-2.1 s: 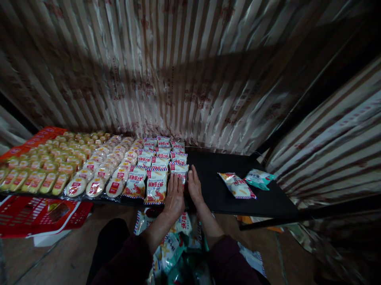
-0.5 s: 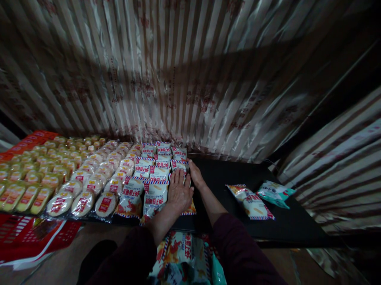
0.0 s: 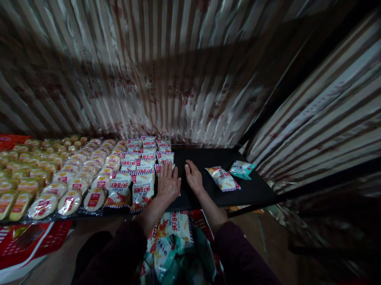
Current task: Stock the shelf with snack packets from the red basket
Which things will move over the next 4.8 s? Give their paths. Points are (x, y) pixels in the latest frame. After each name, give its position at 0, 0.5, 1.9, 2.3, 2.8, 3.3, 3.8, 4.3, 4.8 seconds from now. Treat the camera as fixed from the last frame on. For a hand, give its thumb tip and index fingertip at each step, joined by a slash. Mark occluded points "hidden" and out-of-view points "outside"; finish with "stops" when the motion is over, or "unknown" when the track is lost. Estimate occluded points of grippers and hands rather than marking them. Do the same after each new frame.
white and orange snack packet with striped edges: (223, 178) (219, 176) (197, 198) (194, 211) (197, 234) (196, 233) (190, 238) (181, 248) (181, 260)
left hand: (179, 179)/(177, 167) (187, 227)/(190, 213) (175, 281)/(178, 251) (167, 273)/(173, 243) outside/(187, 257) (176, 275)/(181, 244) (178, 274)/(186, 247) (177, 246)/(178, 233) (179, 255)/(181, 238)
right hand: (186, 164)/(184, 160) (220, 181)/(224, 174) (196, 209)/(206, 197) (195, 225)/(206, 209) (204, 249)/(207, 230) (201, 246)/(202, 227) (195, 249)/(196, 227) (187, 266)/(188, 236) (194, 233)/(193, 218)

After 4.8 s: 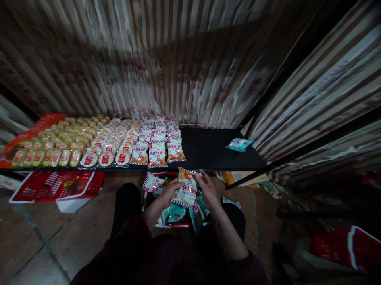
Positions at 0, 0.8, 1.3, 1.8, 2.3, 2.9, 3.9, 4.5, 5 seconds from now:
white and orange snack packet with striped edges: (187, 188) (186, 180) (182, 182) (183, 180) (180, 178) (179, 176) (178, 175) (176, 177) (174, 177)
left hand: (185, 185)/(187, 180) (177, 179)/(177, 176) (172, 173)/(173, 175) (169, 166)/(169, 168) unknown
right hand: (196, 174)/(196, 170) (199, 179)/(201, 183) (194, 175)/(191, 175) (196, 177)/(193, 178) (191, 186)/(190, 186) (189, 184)/(192, 173) (183, 183)/(185, 169) (183, 184)/(184, 168) (182, 185)/(180, 173)

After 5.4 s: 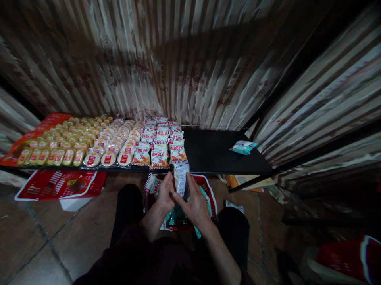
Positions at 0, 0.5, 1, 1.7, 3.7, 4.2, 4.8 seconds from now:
white and orange snack packet with striped edges: (181, 179) (190, 177) (191, 173) (198, 152) (190, 124) stops
left hand: (173, 171)/(181, 169) (183, 177)/(185, 169) (189, 179)/(184, 165) (195, 157)/(195, 146) (196, 128)/(193, 127) stops
right hand: (175, 193)/(187, 173) (190, 187)/(196, 172) (198, 180)/(199, 170) (205, 156)/(206, 152) (195, 129)/(194, 125) unknown

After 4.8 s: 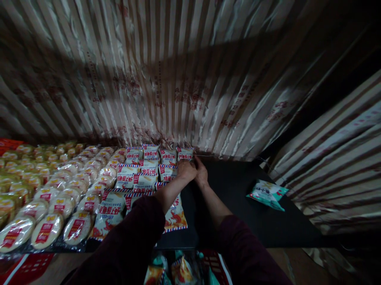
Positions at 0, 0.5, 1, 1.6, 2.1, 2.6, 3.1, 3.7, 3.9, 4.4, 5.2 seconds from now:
white and orange snack packet with striped edges: (127, 276) (127, 276) (127, 276) outside outside outside outside outside outside outside outside
left hand: (193, 164)/(190, 163) (198, 190)/(200, 185) outside/(193, 276) outside/(125, 261) outside outside outside outside outside outside outside
right hand: (192, 164)/(194, 157) (195, 183)/(191, 175) (186, 273)/(176, 251) outside outside outside/(185, 284) outside outside outside outside outside

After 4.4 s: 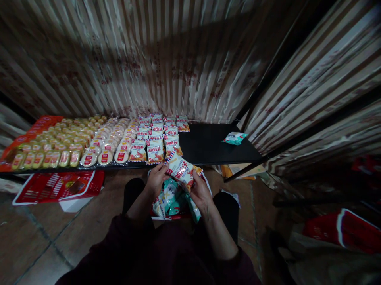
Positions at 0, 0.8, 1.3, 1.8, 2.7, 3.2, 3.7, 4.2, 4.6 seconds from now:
white and orange snack packet with striped edges: (182, 170) (180, 169) (184, 166) (182, 165) (178, 167) (177, 167) (180, 166) (188, 168) (192, 166)
left hand: (171, 164)/(170, 166) (170, 156)/(169, 159) (178, 168)/(173, 160) (181, 164)/(178, 159) (176, 167)/(176, 164) (174, 168)/(175, 164) (176, 167)/(175, 160) (179, 171)/(184, 164) (185, 171)/(184, 167)
right hand: (192, 169)/(187, 168) (191, 176)/(189, 176) (193, 176)/(191, 172) (182, 185)/(184, 169) (184, 184)/(184, 170) (187, 182)/(185, 170) (186, 182)/(186, 169) (184, 180)/(189, 169) (195, 174)/(196, 166)

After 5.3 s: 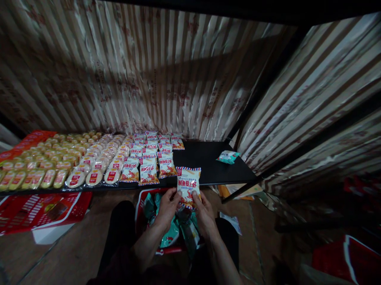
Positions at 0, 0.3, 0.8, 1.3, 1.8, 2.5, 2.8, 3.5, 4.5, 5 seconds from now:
white and orange snack packet with striped edges: (188, 186) (188, 182) (189, 168) (190, 160) (190, 154) (184, 146) (182, 145) (180, 143) stops
left hand: (184, 191)/(182, 190) (185, 187)/(183, 187) (184, 175)/(182, 172) (185, 168)/(184, 166) (185, 165)/(184, 157) (184, 156)/(180, 151) (183, 155)/(181, 150) (184, 155)/(182, 149) (186, 154)/(184, 146) (186, 155)/(183, 146)
right hand: (193, 192)/(189, 188) (194, 187)/(190, 183) (194, 175)/(192, 170) (195, 165)/(194, 163) (195, 157)/(194, 156) (188, 149)/(188, 149) (186, 148)/(186, 148) (184, 148)/(182, 148) (182, 145)/(183, 141) (182, 144)/(185, 142)

